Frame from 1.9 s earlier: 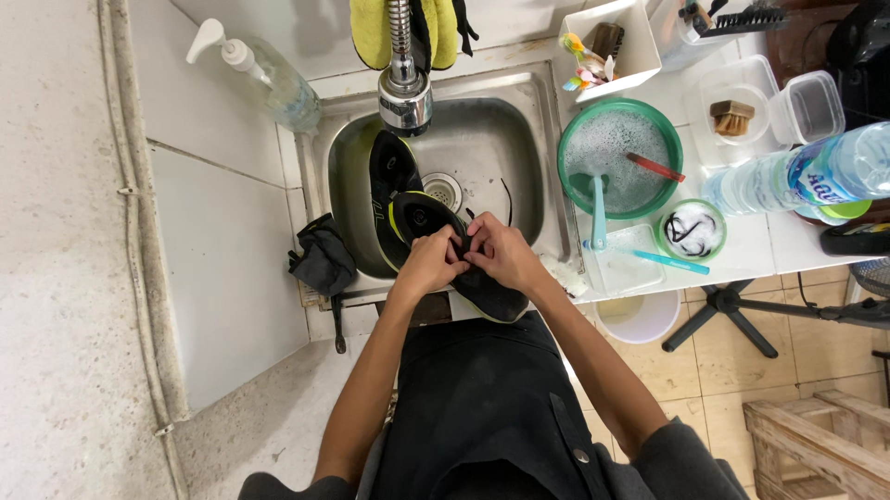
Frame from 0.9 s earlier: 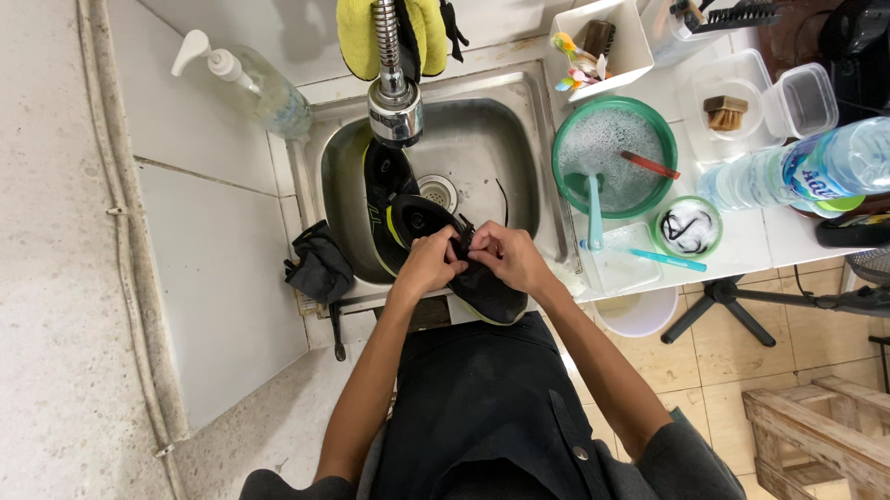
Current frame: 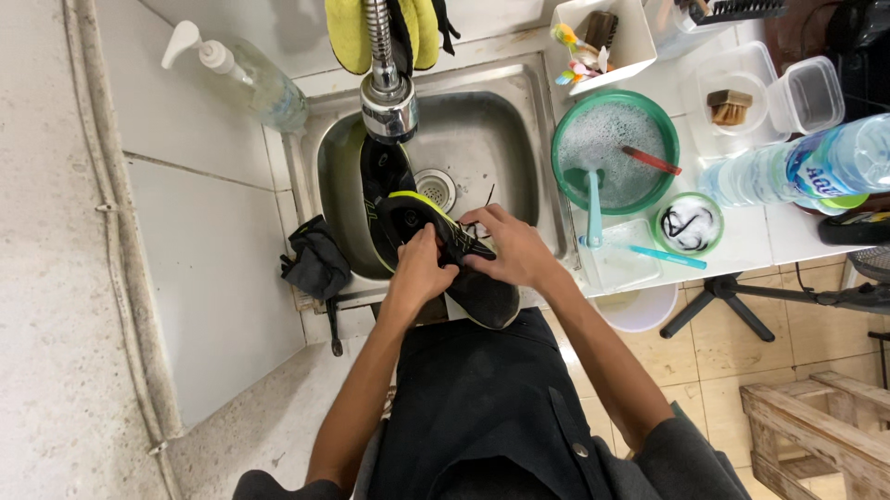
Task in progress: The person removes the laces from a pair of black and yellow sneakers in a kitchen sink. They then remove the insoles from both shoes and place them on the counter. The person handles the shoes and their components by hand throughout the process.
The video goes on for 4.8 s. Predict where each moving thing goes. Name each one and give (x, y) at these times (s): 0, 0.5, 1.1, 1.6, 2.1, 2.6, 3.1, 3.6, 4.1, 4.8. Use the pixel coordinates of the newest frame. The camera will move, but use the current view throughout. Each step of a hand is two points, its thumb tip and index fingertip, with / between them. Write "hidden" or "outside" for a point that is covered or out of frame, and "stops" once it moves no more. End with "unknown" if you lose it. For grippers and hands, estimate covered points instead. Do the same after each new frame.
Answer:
black and yellow sneaker: (453, 258) (455, 256) (452, 250) (456, 255) (454, 251) (452, 252) (455, 259) (459, 238) (463, 243) (464, 245)
black shoelace: (473, 236) (470, 242) (464, 253) (468, 245) (466, 251) (459, 252) (463, 253) (478, 255) (491, 249) (481, 245)
left hand: (447, 266)/(441, 244) (449, 262)/(458, 259) (474, 344)/(445, 355) (472, 254)/(464, 254) (478, 297)/(468, 299) (454, 317)/(453, 315) (466, 254)/(460, 249) (465, 236)/(454, 205) (469, 241)/(458, 210) (463, 247)/(459, 216)
right hand: (465, 263)/(461, 223) (475, 252)/(468, 230) (482, 246)/(475, 228) (477, 252)/(472, 230) (481, 247)/(476, 228) (481, 247)/(473, 232) (470, 270)/(481, 267) (511, 269)/(510, 293) (506, 268)/(516, 269) (481, 293)/(502, 223)

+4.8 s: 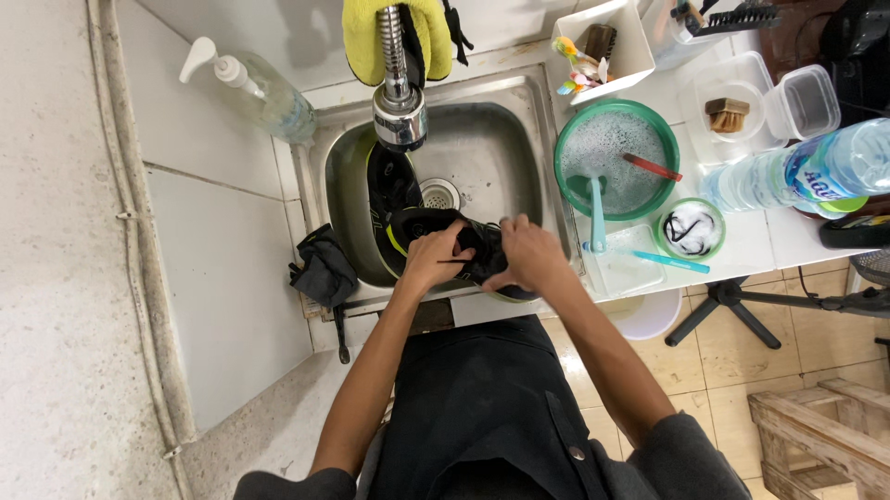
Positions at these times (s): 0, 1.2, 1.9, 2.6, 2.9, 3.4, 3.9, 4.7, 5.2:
black shoelace: (487, 250) (493, 242) (487, 260) (538, 268) (492, 238) (493, 267) (526, 290) (719, 210) (710, 218)
left hand: (470, 251)/(465, 222) (472, 250)/(466, 220) (469, 247)/(466, 221) (473, 246)/(467, 222) (481, 249)/(467, 224) (475, 234)/(468, 229) (480, 236)/(474, 230) (680, 246)/(706, 206) (693, 240)/(692, 234)
right hand: (488, 297)/(508, 228) (495, 237)/(508, 243) (485, 279)/(489, 270) (544, 265)/(538, 270) (495, 245)/(486, 248) (494, 278)/(503, 270) (529, 296)/(533, 309) (738, 191)/(710, 211) (707, 239)/(705, 233)

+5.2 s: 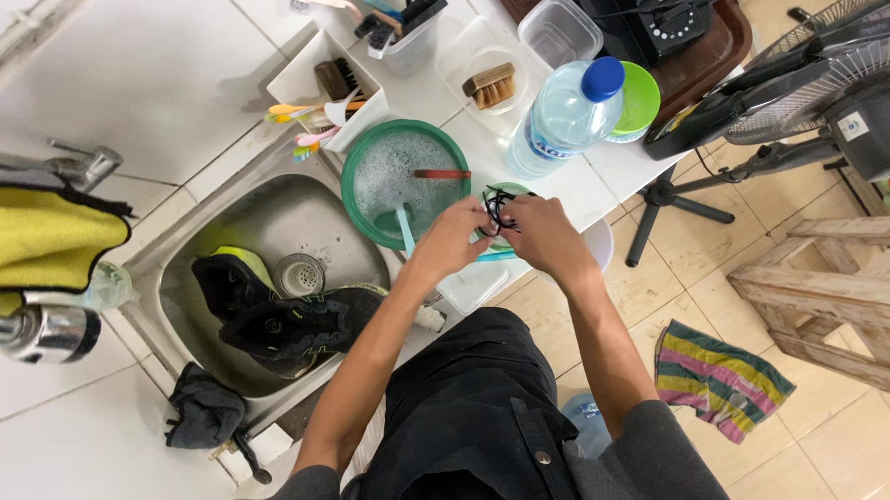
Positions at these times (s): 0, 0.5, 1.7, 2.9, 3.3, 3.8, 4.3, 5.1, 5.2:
left hand: (491, 240)/(489, 234) (481, 226)/(486, 199) (487, 222)/(492, 201) (486, 226)/(484, 214) (484, 216)/(488, 201) (487, 223)/(489, 214) (490, 230)/(492, 221) (513, 241)/(518, 218) (511, 248)/(515, 226)
right hand: (505, 232)/(504, 224) (492, 227)/(496, 208) (516, 209)/(531, 186) (497, 219)/(495, 215) (511, 212)/(505, 211) (523, 211)/(505, 200) (528, 213)/(521, 202) (554, 218)/(550, 204) (553, 226)/(547, 215)

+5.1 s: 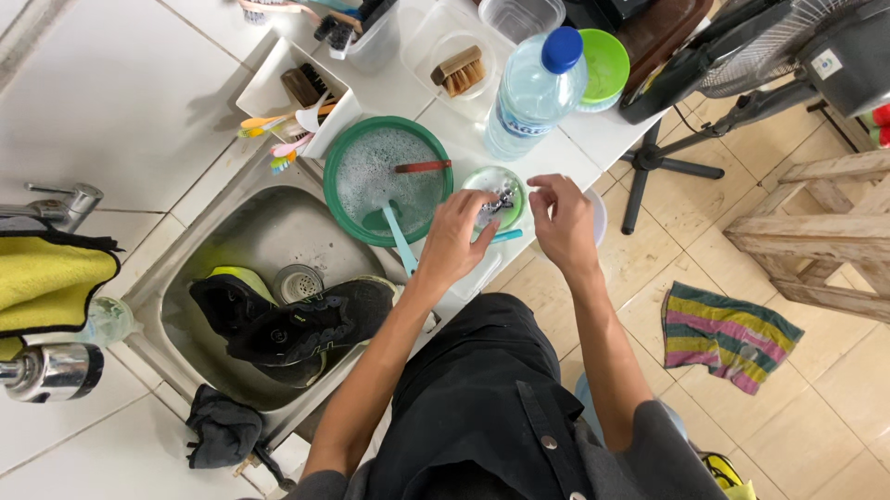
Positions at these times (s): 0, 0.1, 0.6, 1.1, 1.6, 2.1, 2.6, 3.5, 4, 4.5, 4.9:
black and yellow sneaker: (311, 324) (311, 324) (311, 324) (311, 324) (297, 344) (241, 373) (209, 377) outside stops
black and yellow sneaker: (238, 307) (238, 307) (238, 307) (238, 307) (238, 307) (238, 307) (238, 307) (250, 318) (271, 304) (183, 335) (183, 350)
black insole: hidden hidden hidden hidden hidden hidden (44, 499) (48, 478) (61, 462) outside outside
left hand: (498, 222)/(500, 199) (498, 229)/(499, 207) (413, 298)/(413, 285) (271, 373)/(281, 370) (259, 388)/(238, 389) (260, 384)/(225, 354) (264, 358)/(236, 337) (172, 420)/(139, 419) (204, 405)/(195, 392) (124, 432)/(143, 406) outside/(94, 432)
right hand: (537, 194)/(531, 181) (536, 203)/(529, 192) (421, 322)/(409, 320) (281, 384)/(269, 384) (305, 351)/(288, 335) (284, 349)/(281, 347) (203, 418)/(208, 419) (208, 362)/(189, 345) (225, 337)/(222, 324) (161, 403)/(156, 398) (165, 414)/(169, 403)

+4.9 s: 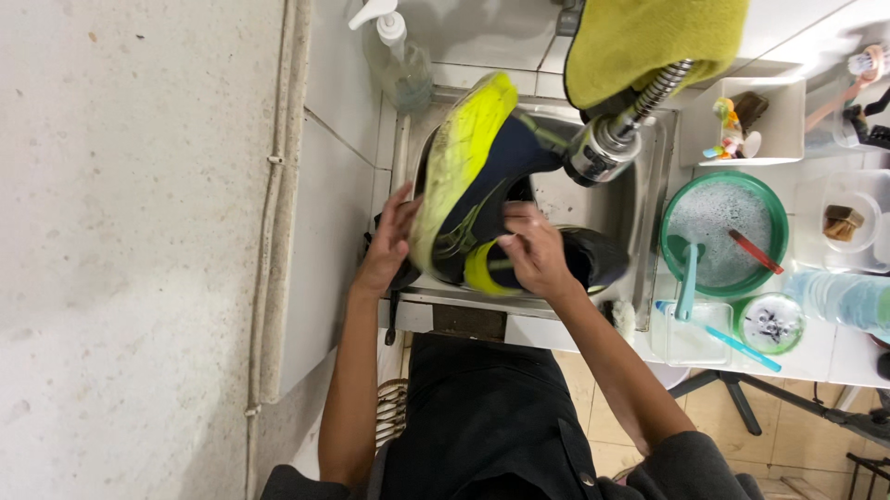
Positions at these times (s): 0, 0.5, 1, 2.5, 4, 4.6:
black and yellow sneaker: (553, 262) (553, 262) (553, 262) (497, 227) (304, 419) (397, 331)
black and yellow sneaker: (473, 183) (466, 261) (455, 285) (416, 309) (443, 322) (447, 312)
left hand: (406, 245)/(411, 181) (460, 302)/(423, 219) (452, 320)/(412, 237) (383, 295)/(393, 256) (532, 259)/(495, 212) (555, 273)/(529, 275)
right hand: (501, 234)/(502, 228) (498, 261)/(485, 290) (473, 284)/(459, 276) (456, 236)/(442, 204) (523, 225)/(485, 230) (513, 236)/(513, 238)

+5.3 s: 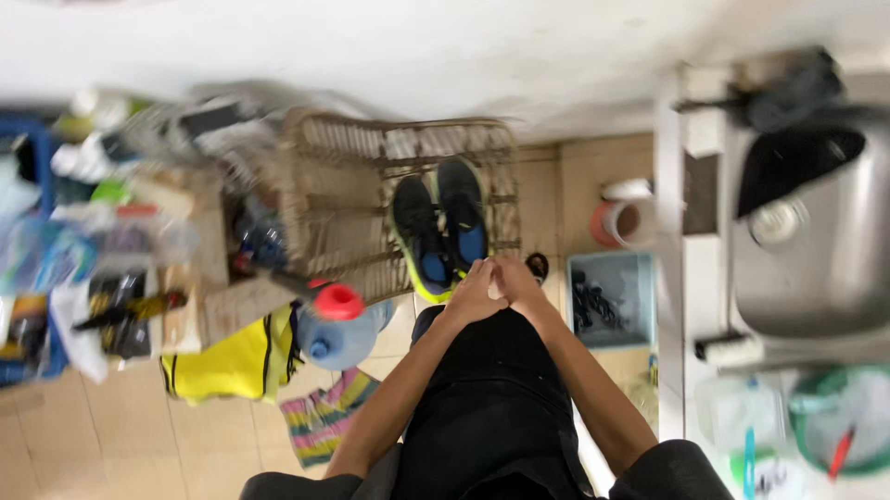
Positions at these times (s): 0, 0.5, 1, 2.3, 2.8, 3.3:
black insole: (793, 153) (793, 153) (793, 153) (793, 153) (533, 178) (472, 140)
black insole: (801, 169) (801, 169) (801, 169) (689, 314) (739, 257) (853, 203)
left hand: (508, 307)/(496, 274) (537, 271)/(549, 254) (525, 221)/(530, 212) (518, 287)/(507, 270) (519, 240)/(484, 213) (530, 231)/(507, 207)
right hand: (493, 253)/(490, 265) (539, 266)/(540, 249) (520, 244)/(521, 232) (602, 319)/(605, 315) (443, 246)/(464, 235) (411, 238)/(423, 229)

